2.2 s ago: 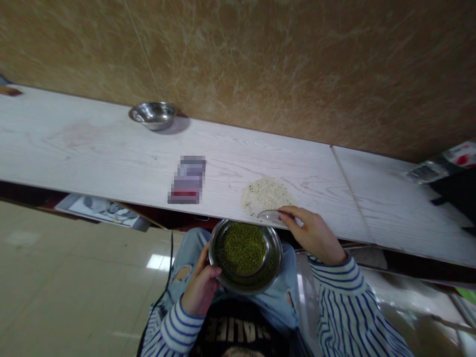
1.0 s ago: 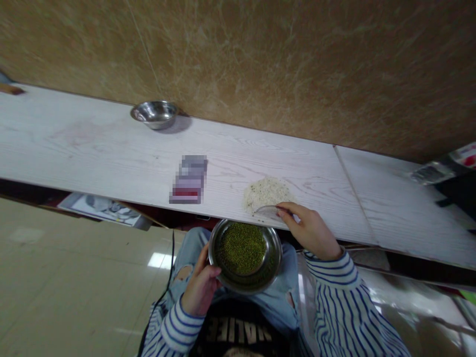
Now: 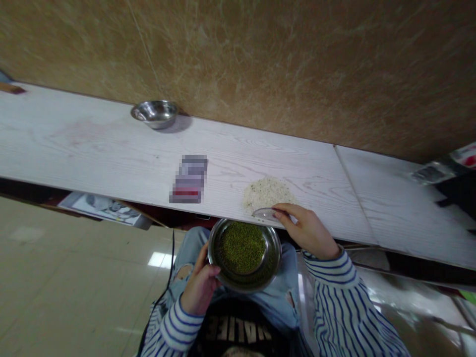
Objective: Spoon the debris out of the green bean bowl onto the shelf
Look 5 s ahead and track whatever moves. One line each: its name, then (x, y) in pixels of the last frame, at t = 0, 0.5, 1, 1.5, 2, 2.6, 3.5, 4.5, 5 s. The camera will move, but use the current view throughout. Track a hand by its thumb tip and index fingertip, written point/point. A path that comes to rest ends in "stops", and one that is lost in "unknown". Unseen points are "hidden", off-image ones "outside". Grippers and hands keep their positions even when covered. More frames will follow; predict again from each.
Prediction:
clear plastic scoop: (265, 213) (263, 206) (259, 206) (263, 202) (261, 203) (264, 210) (262, 213) (248, 212) (271, 197)
right hand: (276, 213)/(269, 208) (276, 207)/(269, 202) (272, 207)/(266, 202) (275, 203)/(269, 198) (273, 204)/(266, 198) (275, 210)/(269, 206) (274, 212)/(266, 209) (259, 216)/(253, 209) (281, 201)/(276, 194)

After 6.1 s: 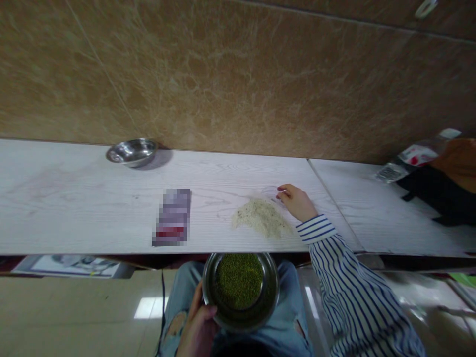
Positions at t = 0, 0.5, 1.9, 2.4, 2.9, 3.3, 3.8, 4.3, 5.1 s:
steel bowl of green mung beans: (240, 291) (241, 291) (238, 303) (241, 300) (237, 298) (231, 298) stops
clear plastic scoop: (272, 193) (255, 200) (293, 210) (294, 218) (275, 211) (260, 207) (252, 205) (261, 229) (270, 207)
pile of white rice grains: (260, 217) (259, 218) (262, 221) (264, 220) (256, 217) (251, 217) (246, 218) (248, 220) (254, 217)
left hand: (214, 303)/(208, 275) (215, 304)/(207, 275) (211, 326)/(203, 287) (213, 319)/(206, 286) (209, 318)/(203, 285) (203, 319)/(199, 285) stops
right hand: (280, 194)/(276, 190) (263, 200)/(258, 197) (299, 215)/(296, 207) (301, 221)/(301, 217) (279, 213)/(279, 208) (264, 209)/(264, 204) (257, 210)/(257, 204) (272, 229)/(266, 224) (279, 209)/(276, 203)

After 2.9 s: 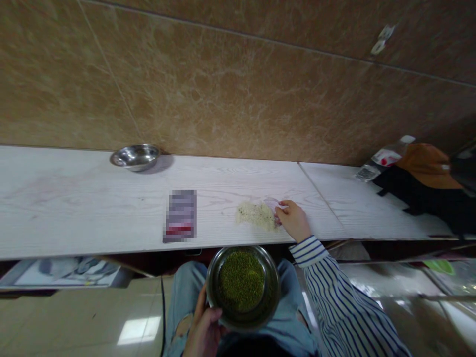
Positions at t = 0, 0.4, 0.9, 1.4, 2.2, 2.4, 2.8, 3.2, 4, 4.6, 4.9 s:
steel bowl of green mung beans: (243, 288) (239, 288) (237, 287) (239, 287) (238, 287) (237, 288) (236, 288) (237, 287) (235, 288) stops
clear plastic scoop: (273, 207) (260, 204) (253, 202) (263, 222) (269, 203) (264, 201) (274, 195) (266, 198) (250, 200) (248, 192) (239, 187)
right hand: (277, 209)/(276, 205) (264, 205)/(263, 201) (258, 206)/(257, 201) (272, 221)/(266, 218) (278, 204)/(274, 200) (272, 203)/(269, 198) (281, 198)/(279, 192) (271, 200)/(269, 197) (258, 199)/(254, 196) (258, 191)/(254, 189) (246, 185)/(242, 183)

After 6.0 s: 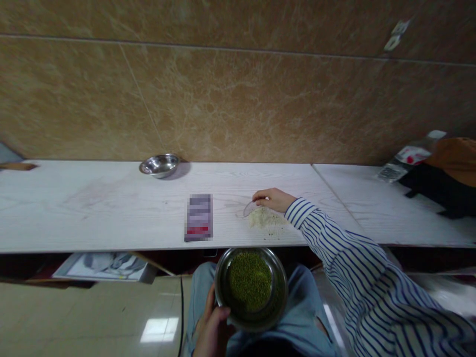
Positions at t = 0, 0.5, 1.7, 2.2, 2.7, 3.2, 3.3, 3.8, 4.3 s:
clear plastic scoop: (251, 207) (252, 212) (263, 212) (283, 211) (280, 213) (276, 215) (285, 216) (289, 224) (292, 226)
right hand: (257, 203)/(251, 203) (259, 207)/(252, 206) (272, 213)/(267, 209) (293, 213)/(288, 208) (287, 216)/(284, 210) (287, 218)/(283, 211) (293, 219)/(289, 212) (296, 227)/(293, 221) (302, 230)/(298, 223)

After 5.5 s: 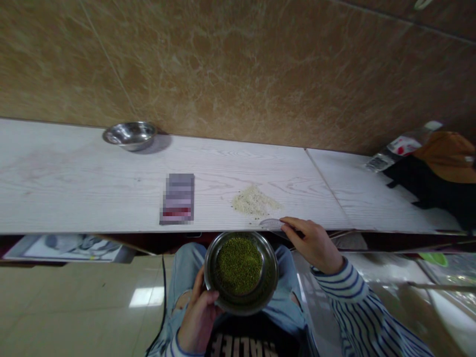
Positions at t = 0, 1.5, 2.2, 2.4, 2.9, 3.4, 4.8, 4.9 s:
steel bowl of green mung beans: (241, 273) (247, 267) (247, 267) (246, 267) (246, 267) (245, 267) (238, 263) (237, 264)
clear plastic scoop: (271, 224) (278, 218) (273, 218) (272, 219) (269, 221) (273, 217) (248, 215) (244, 214)
left hand: (216, 289)/(209, 263) (224, 281)/(217, 255) (223, 282)/(215, 256) (224, 282)/(215, 255) (222, 283)/(214, 255) (222, 282)/(213, 255) (215, 276)/(207, 251) (213, 276)/(206, 252)
right hand: (285, 226)/(278, 221) (288, 222)/(284, 215) (284, 222)/(279, 216) (283, 222)/(278, 215) (281, 225)/(276, 218) (282, 222)/(278, 215) (258, 220)/(252, 214) (256, 217)/(251, 211)

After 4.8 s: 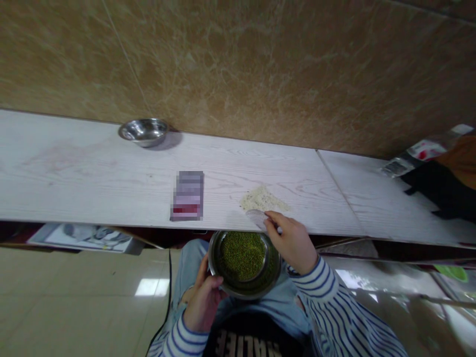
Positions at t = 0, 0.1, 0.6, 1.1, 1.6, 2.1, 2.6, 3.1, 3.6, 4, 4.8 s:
steel bowl of green mung beans: (245, 263) (243, 264) (239, 261) (238, 262) (238, 262) (238, 262) (235, 262) (234, 260) (235, 261) (228, 256) (236, 258)
clear plastic scoop: (257, 216) (253, 214) (254, 207) (250, 210) (251, 211) (253, 209) (249, 207) (249, 207) (249, 208) (232, 213) (245, 223)
left hand: (222, 275)/(214, 249) (220, 275)/(213, 250) (215, 274)/(208, 249) (213, 274)/(207, 250) (214, 274)/(207, 250) (214, 274)/(208, 249) (212, 274)/(205, 249) (210, 274)/(204, 249) (211, 274)/(204, 247) (205, 269)/(198, 243) (215, 269)/(208, 244)
right hand: (268, 222)/(261, 215) (265, 218)/(260, 212) (266, 211)/(261, 205) (261, 214)/(257, 207) (260, 215)/(256, 208) (262, 214)/(259, 207) (259, 211)/(255, 206) (259, 210)/(254, 205) (259, 210)/(253, 204) (242, 215)/(237, 210) (255, 229)/(251, 222)

